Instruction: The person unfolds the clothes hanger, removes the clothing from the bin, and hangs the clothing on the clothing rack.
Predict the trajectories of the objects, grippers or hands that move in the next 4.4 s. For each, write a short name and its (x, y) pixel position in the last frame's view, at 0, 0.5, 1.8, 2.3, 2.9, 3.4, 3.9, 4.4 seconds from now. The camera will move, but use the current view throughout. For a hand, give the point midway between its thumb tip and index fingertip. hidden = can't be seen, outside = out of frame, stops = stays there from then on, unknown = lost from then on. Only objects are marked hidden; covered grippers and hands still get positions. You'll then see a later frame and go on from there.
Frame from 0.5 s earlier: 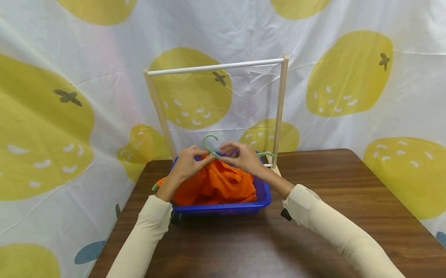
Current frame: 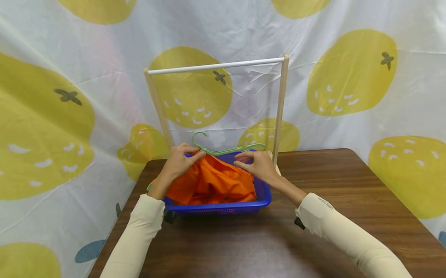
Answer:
green folding clothes hanger: (205, 151) (200, 150) (192, 159) (197, 159) (202, 158) (197, 156) (199, 155) (199, 152)
left hand: (207, 152) (202, 152) (195, 160) (199, 160) (204, 158) (199, 156) stops
right hand: (237, 160) (241, 168) (249, 154) (237, 158) (225, 161) (236, 154) (227, 156) (225, 150)

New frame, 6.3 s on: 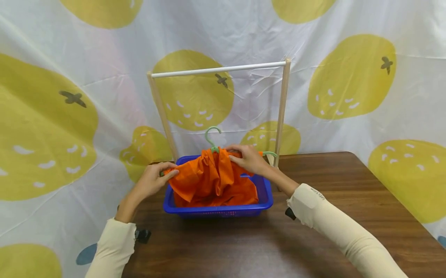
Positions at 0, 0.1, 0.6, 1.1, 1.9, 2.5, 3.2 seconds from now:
green folding clothes hanger: (215, 149) (215, 148) (211, 117) (214, 82) (220, 92) stops
orange shirt: (213, 178) (213, 177) (214, 162) (216, 146) (216, 151) stops
left hand: (184, 168) (184, 167) (179, 139) (184, 109) (182, 125) (178, 170) (180, 179)
right hand: (228, 153) (228, 152) (237, 142) (238, 156) (234, 179) (237, 186) (218, 197)

